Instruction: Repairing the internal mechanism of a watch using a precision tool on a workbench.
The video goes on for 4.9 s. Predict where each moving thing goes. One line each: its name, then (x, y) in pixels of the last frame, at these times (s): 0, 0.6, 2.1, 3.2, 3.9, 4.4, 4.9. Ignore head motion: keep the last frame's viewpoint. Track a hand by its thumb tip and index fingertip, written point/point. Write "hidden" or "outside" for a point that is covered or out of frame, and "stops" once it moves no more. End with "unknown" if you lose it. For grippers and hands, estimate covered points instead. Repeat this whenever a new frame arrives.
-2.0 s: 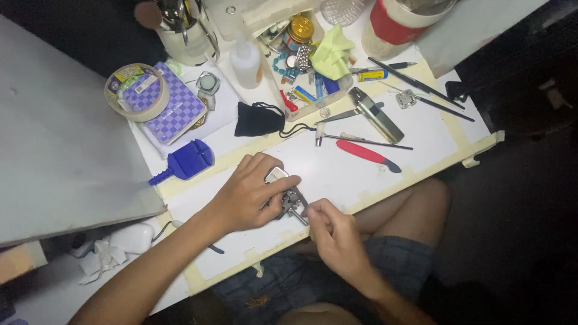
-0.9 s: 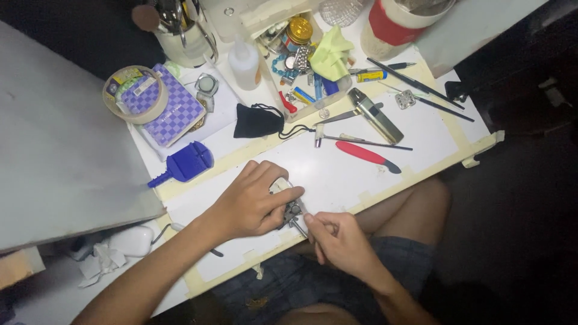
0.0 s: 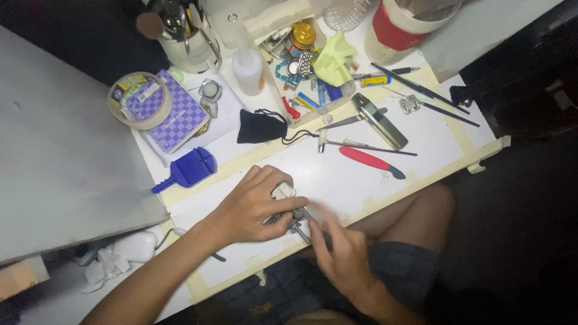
left hand: (292, 211)/(307, 203) (291, 212)/(306, 200) (293, 212)/(306, 199) (298, 226)/(307, 201) stops
right hand: (311, 226)/(315, 205) (310, 228)/(304, 212) (312, 230)/(308, 216) (315, 233)/(310, 217) (312, 230)/(309, 215) (314, 230)/(310, 216) (309, 221)/(305, 207)

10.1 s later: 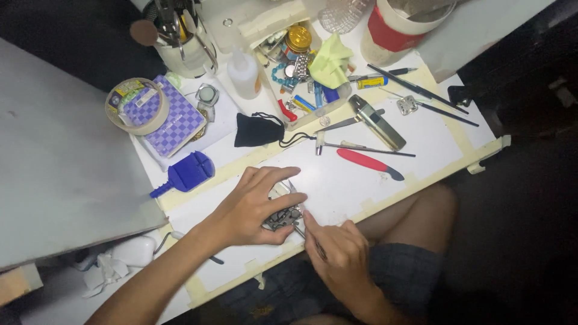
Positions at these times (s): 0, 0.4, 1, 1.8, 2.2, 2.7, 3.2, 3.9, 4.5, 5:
slim metal needle file: (307, 218) (306, 218) (307, 219) (306, 218) (304, 217) (304, 215) (306, 220) (307, 212) (312, 205) (311, 206)
left hand: (295, 226)/(304, 198) (294, 226)/(303, 198) (294, 226)/(304, 199) (294, 225)/(302, 199) (294, 225)/(302, 199) (295, 225)/(302, 200) (294, 225)/(302, 199) (300, 219)/(301, 185) (304, 228)/(289, 184) (305, 224)/(295, 192)
right hand: (307, 230)/(304, 210) (305, 229)/(303, 211) (308, 231)/(304, 213) (307, 228)/(303, 212) (306, 229)/(302, 211) (305, 228)/(301, 209) (307, 231)/(303, 212) (307, 226)/(305, 206) (312, 218)/(308, 199) (312, 220)/(308, 199)

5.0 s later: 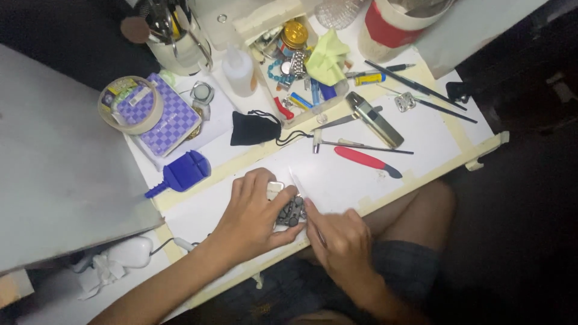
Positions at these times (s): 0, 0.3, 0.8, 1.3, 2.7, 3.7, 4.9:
slim metal needle file: (308, 206) (312, 215) (308, 218) (308, 223) (309, 225) (305, 219) (310, 225)
left hand: (303, 224)/(292, 191) (297, 227)/(290, 187) (294, 231)/(297, 181) (296, 237)/(296, 178) (293, 233)/(297, 174) stops
right hand: (309, 220)/(305, 199) (312, 227)/(308, 210) (309, 228)/(304, 209) (309, 237)/(304, 218) (312, 238)/(306, 220) (308, 235)/(303, 214) (314, 240)/(307, 220)

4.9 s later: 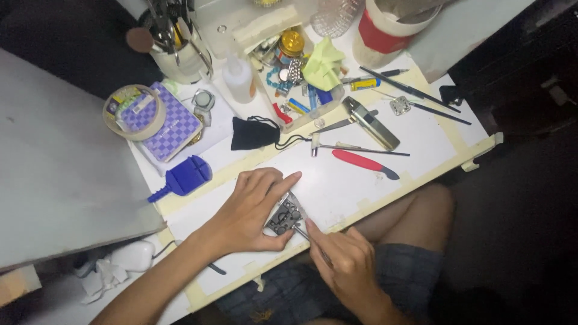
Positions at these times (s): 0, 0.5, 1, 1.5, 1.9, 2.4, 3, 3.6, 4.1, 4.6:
metal watch holder vise with watch part: (284, 214) (284, 215) (285, 215) (285, 214) (286, 214) (284, 215) (284, 216) (284, 215) (288, 213) (288, 202)
slim metal needle file: (310, 225) (309, 223) (306, 220) (310, 226) (311, 226) (308, 221) (310, 228) (306, 216) (309, 216) (310, 205)
left hand: (293, 233)/(299, 175) (293, 233)/(298, 176) (293, 233)/(299, 177) (294, 233)/(300, 178) (293, 233)/(300, 178) (293, 232)/(299, 178) (293, 234)/(300, 178) (293, 233)/(301, 179) (303, 232)/(301, 179) (310, 223)/(286, 175)
right hand: (314, 240)/(307, 220) (311, 236)/(306, 219) (309, 234)/(304, 215) (315, 242)/(308, 222) (314, 242)/(309, 222) (309, 234)/(304, 215) (313, 240)/(307, 221) (307, 229)/(303, 210) (311, 229)/(306, 209) (312, 222)/(308, 204)

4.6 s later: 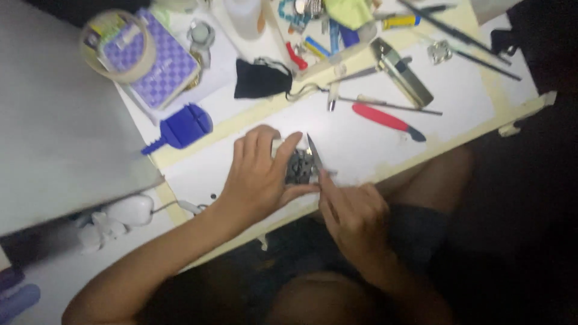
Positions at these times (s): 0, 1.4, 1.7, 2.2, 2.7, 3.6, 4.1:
slim metal needle file: (322, 172) (322, 184) (319, 176) (324, 186) (320, 177) (317, 174) (324, 184)
left hand: (320, 190)/(296, 136) (307, 185)/(303, 132) (306, 186)/(304, 136) stops

